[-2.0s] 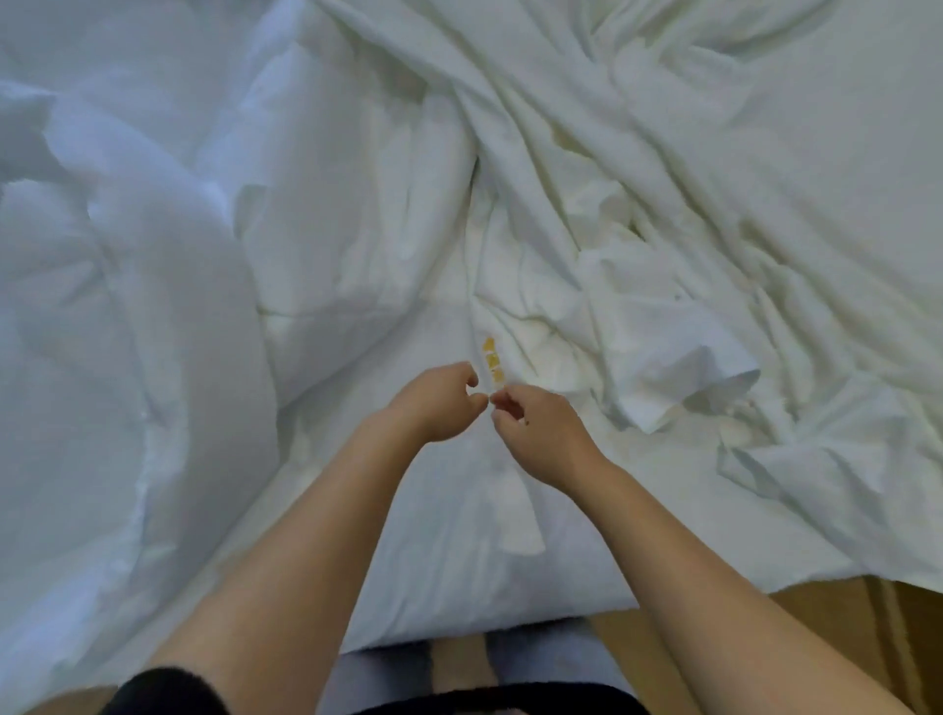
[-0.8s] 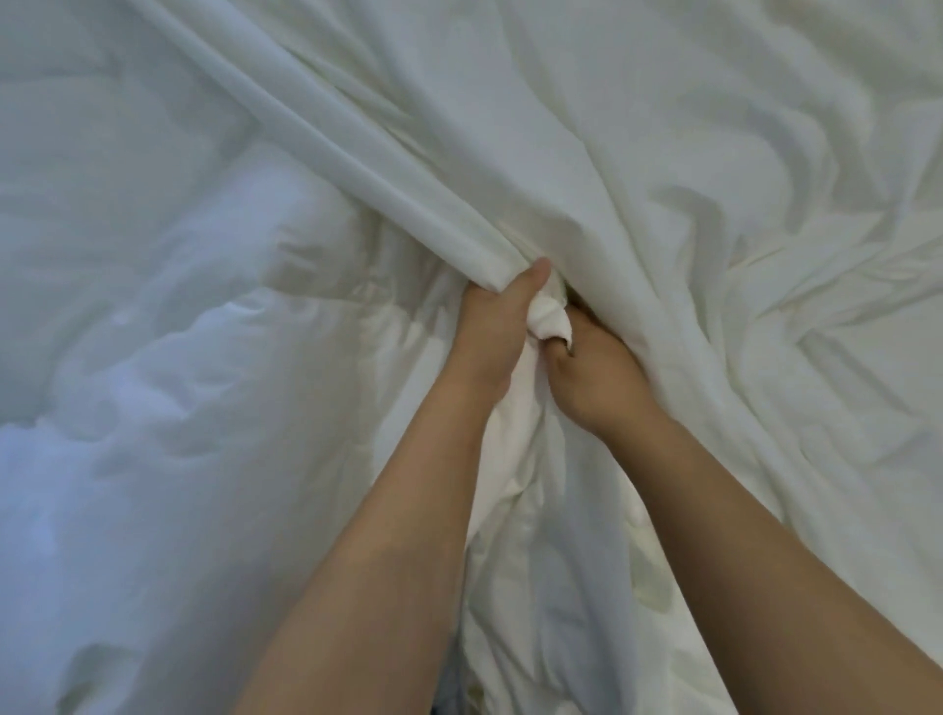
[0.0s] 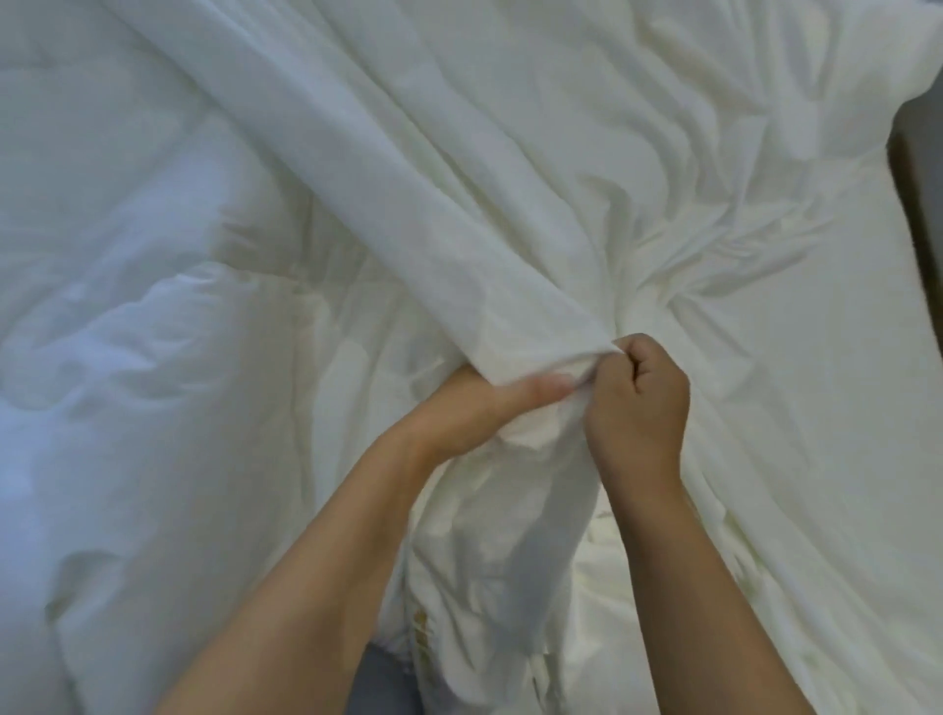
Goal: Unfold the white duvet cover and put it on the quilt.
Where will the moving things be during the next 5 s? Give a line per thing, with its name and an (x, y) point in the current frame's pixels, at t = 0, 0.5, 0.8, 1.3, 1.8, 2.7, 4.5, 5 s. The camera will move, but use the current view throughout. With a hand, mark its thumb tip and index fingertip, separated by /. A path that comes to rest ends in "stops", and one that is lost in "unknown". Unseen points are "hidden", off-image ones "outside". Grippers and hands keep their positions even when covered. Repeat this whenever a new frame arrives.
white duvet cover: (575, 280) (559, 354) (533, 436) (577, 389) (616, 387) (588, 398) (734, 538) (746, 537)
left hand: (582, 369)/(573, 336) (537, 439)/(531, 420) (468, 488)/(459, 444) (528, 496)/(513, 445) (538, 474)/(520, 441) (534, 481)/(542, 448) (539, 533)/(528, 530) (561, 498)/(542, 552)
right hand: (614, 356)/(607, 378) (541, 423)/(543, 475) (512, 471)/(479, 470) (743, 420)/(729, 463) (671, 433)/(649, 453) (645, 402)/(631, 444) (440, 560)/(427, 576) (552, 543)/(523, 541)

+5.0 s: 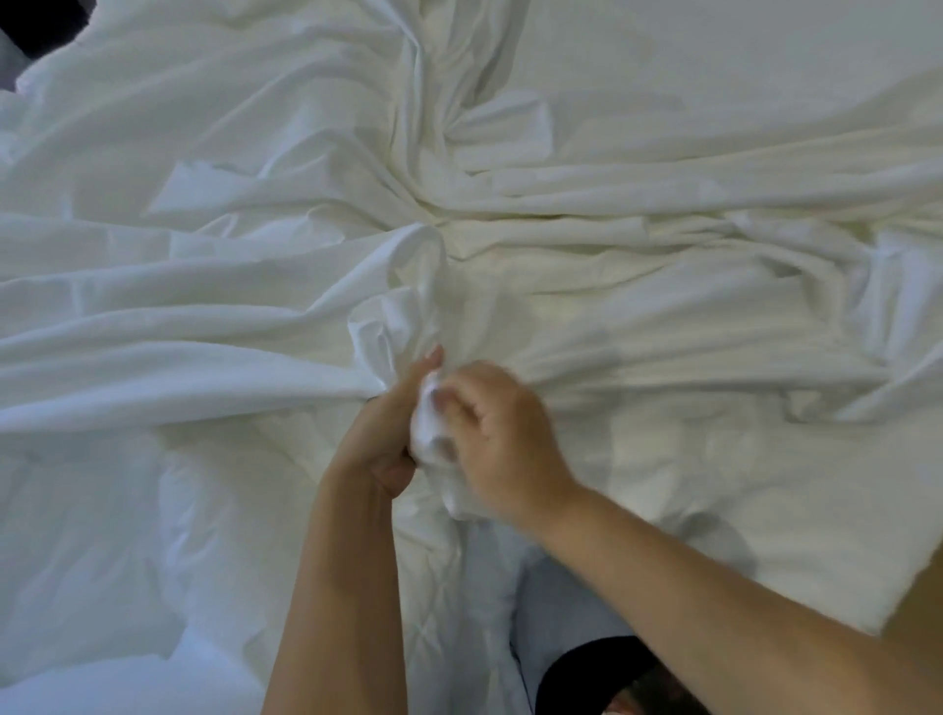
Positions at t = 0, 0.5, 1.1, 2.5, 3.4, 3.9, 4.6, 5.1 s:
white duvet cover: (427, 265) (429, 263) (315, 207) (273, 440) (248, 488) (284, 392) (270, 375) (264, 338)
left hand: (442, 352)/(462, 393) (426, 380)/(418, 399) (140, 310)/(249, 243) (408, 634)/(440, 704) (373, 578)/(441, 612) (397, 537)/(431, 524) (400, 556)/(455, 526) (415, 561)/(447, 554)
right hand: (439, 384)/(435, 401) (454, 380)/(456, 338) (393, 329)/(409, 340) outside outside (497, 526)/(494, 557) (486, 529)/(576, 585) (505, 578)/(468, 554)

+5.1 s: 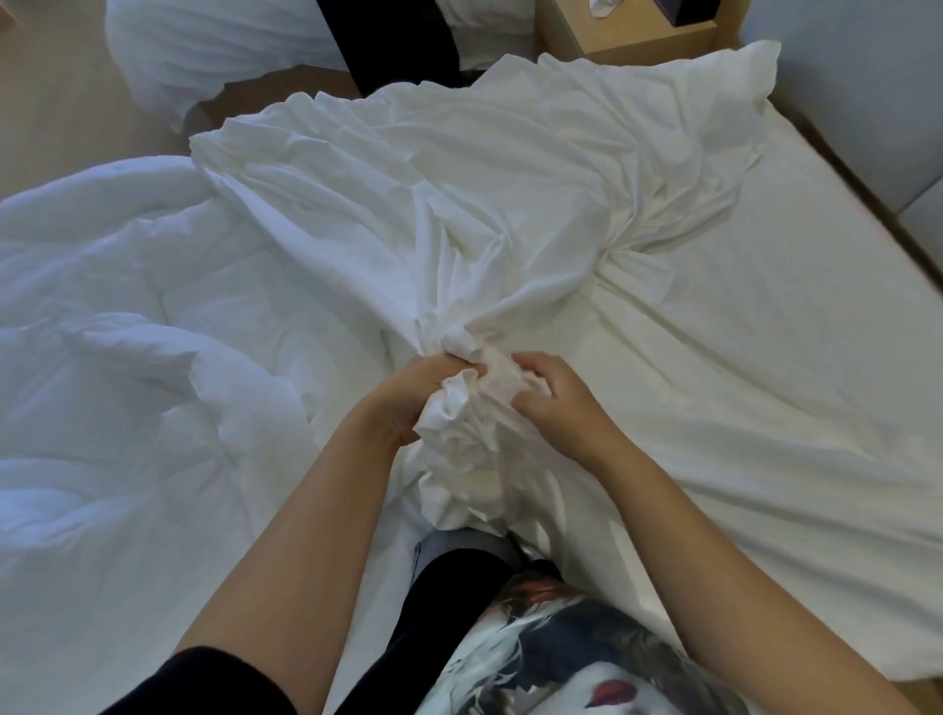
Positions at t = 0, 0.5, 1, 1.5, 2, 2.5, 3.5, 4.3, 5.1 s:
white duvet cover: (508, 258) (512, 242) (510, 260) (516, 265) (500, 238) (500, 259) (508, 246) (511, 232) (511, 229)
left hand: (481, 366)/(491, 375) (483, 378)/(493, 363) (480, 357)/(487, 370) (490, 357)/(496, 373) (482, 369)/(494, 368) (495, 357)/(505, 358) (499, 395)/(499, 388) (501, 393)/(499, 376) (500, 367)/(503, 357)
right hand: (509, 389)/(498, 380) (445, 306)/(430, 305) (483, 398)/(483, 421) (512, 396)/(497, 412) (405, 298)/(387, 297) (514, 339)/(520, 367) (558, 291)/(550, 317) (527, 279)/(517, 307) (513, 358)/(515, 362)

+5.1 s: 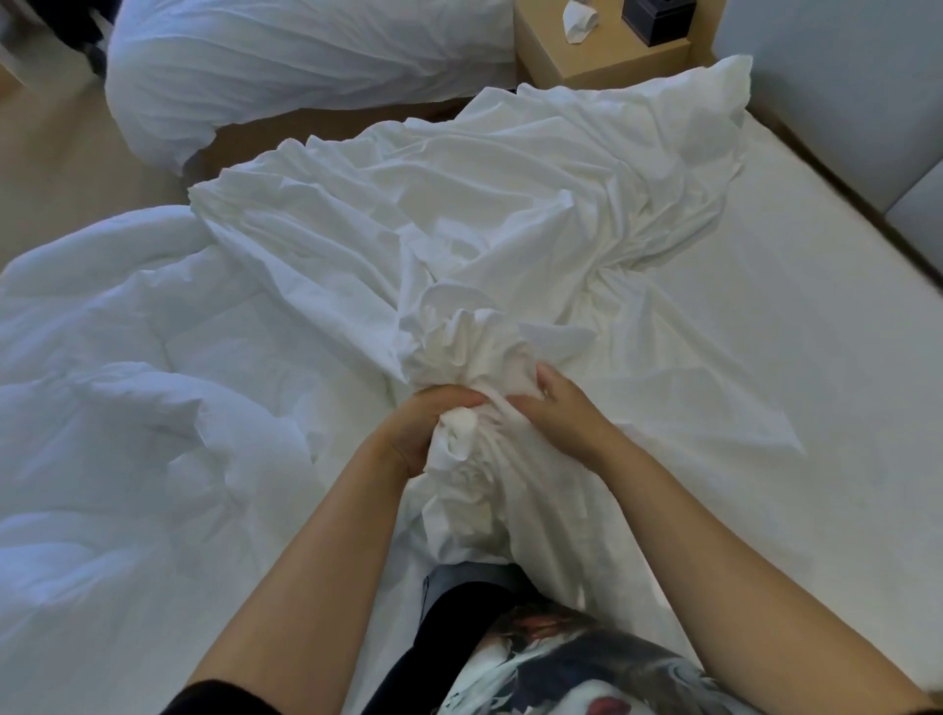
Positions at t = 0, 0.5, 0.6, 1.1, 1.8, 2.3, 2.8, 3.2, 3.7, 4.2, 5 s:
white duvet cover: (494, 265) (503, 245) (500, 242) (494, 268) (496, 271) (488, 265) (481, 229) (494, 266) (488, 241) (501, 259) (492, 253)
left hand: (490, 402)/(494, 390) (517, 434)/(522, 426) (507, 422)/(516, 413) (523, 403)/(527, 402) (524, 391)/(527, 398) (490, 400)/(511, 386) (522, 426)/(526, 424) (485, 360)/(498, 363) (522, 385)/(531, 384) (541, 416)/(535, 423) (504, 396)/(507, 398)
right hand: (505, 389)/(509, 392) (474, 278)/(491, 307) (452, 280)/(466, 308) (534, 357)/(534, 381) (547, 363)/(557, 392) (485, 306)/(489, 325) (458, 262)/(464, 285) (512, 384)/(507, 402) (474, 269)/(466, 285) (527, 281)/(507, 293) (477, 296)/(472, 314)

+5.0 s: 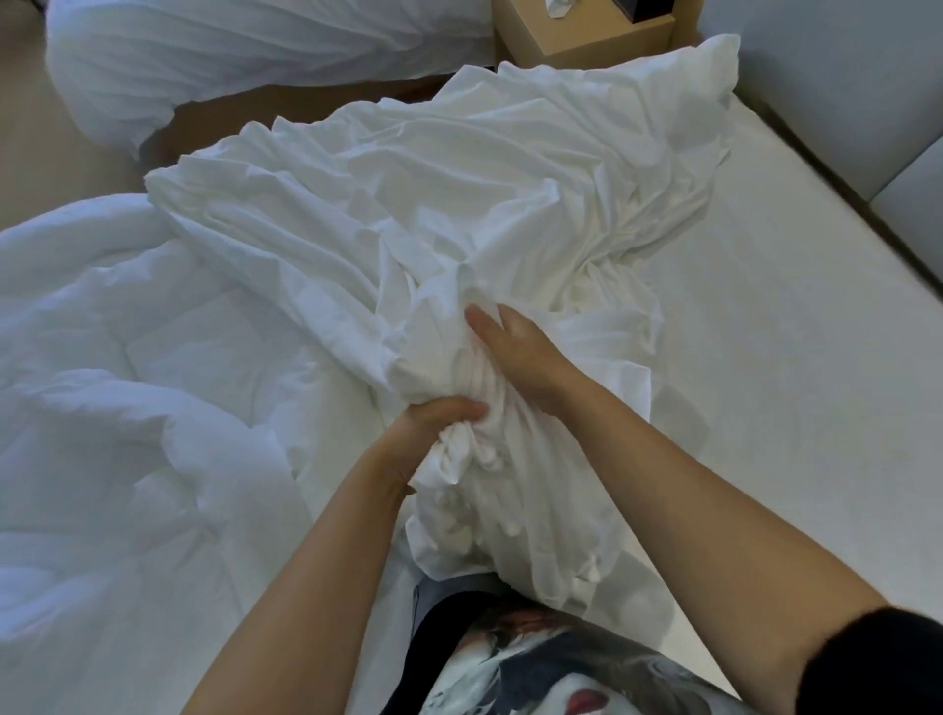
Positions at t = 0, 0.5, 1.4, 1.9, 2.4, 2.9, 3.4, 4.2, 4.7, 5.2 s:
white duvet cover: (479, 258) (479, 237) (477, 245) (479, 240) (484, 254) (484, 262) (488, 267) (481, 265) stops
left hand: (494, 414)/(498, 416) (492, 397)/(511, 407) (476, 413)/(480, 411) unknown
right hand: (463, 304)/(457, 322) (472, 265)/(471, 299) (462, 324)/(472, 327) (470, 303)/(477, 320) (542, 340)/(532, 357) (500, 442)/(513, 446) (502, 421)/(513, 436) (443, 382)/(433, 366) (477, 380)/(461, 369) (482, 381)/(463, 374)

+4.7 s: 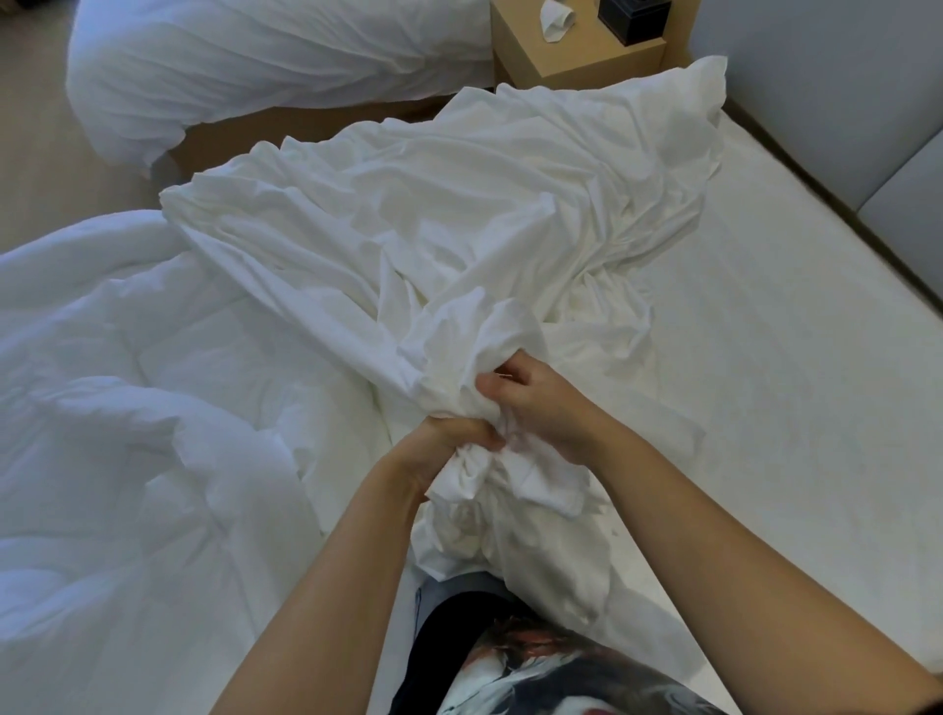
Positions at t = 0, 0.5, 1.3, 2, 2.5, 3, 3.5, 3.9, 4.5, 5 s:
left hand: (512, 440)/(514, 406) (501, 424)/(511, 400) (490, 419)/(497, 420) (484, 439)/(499, 419) (490, 391)/(491, 397) (473, 395)/(490, 387) (508, 417)/(520, 409) (492, 417)/(504, 403) (505, 444)/(514, 433) (494, 440)/(492, 430)
right hand: (473, 377)/(459, 367) (478, 378)/(460, 372) (496, 400)/(513, 408) (506, 390)/(512, 398) (564, 367)/(561, 374) (484, 414)/(535, 363) (496, 372)/(487, 384) (502, 390)/(489, 382) (529, 354)/(557, 355) (493, 425)/(510, 443)

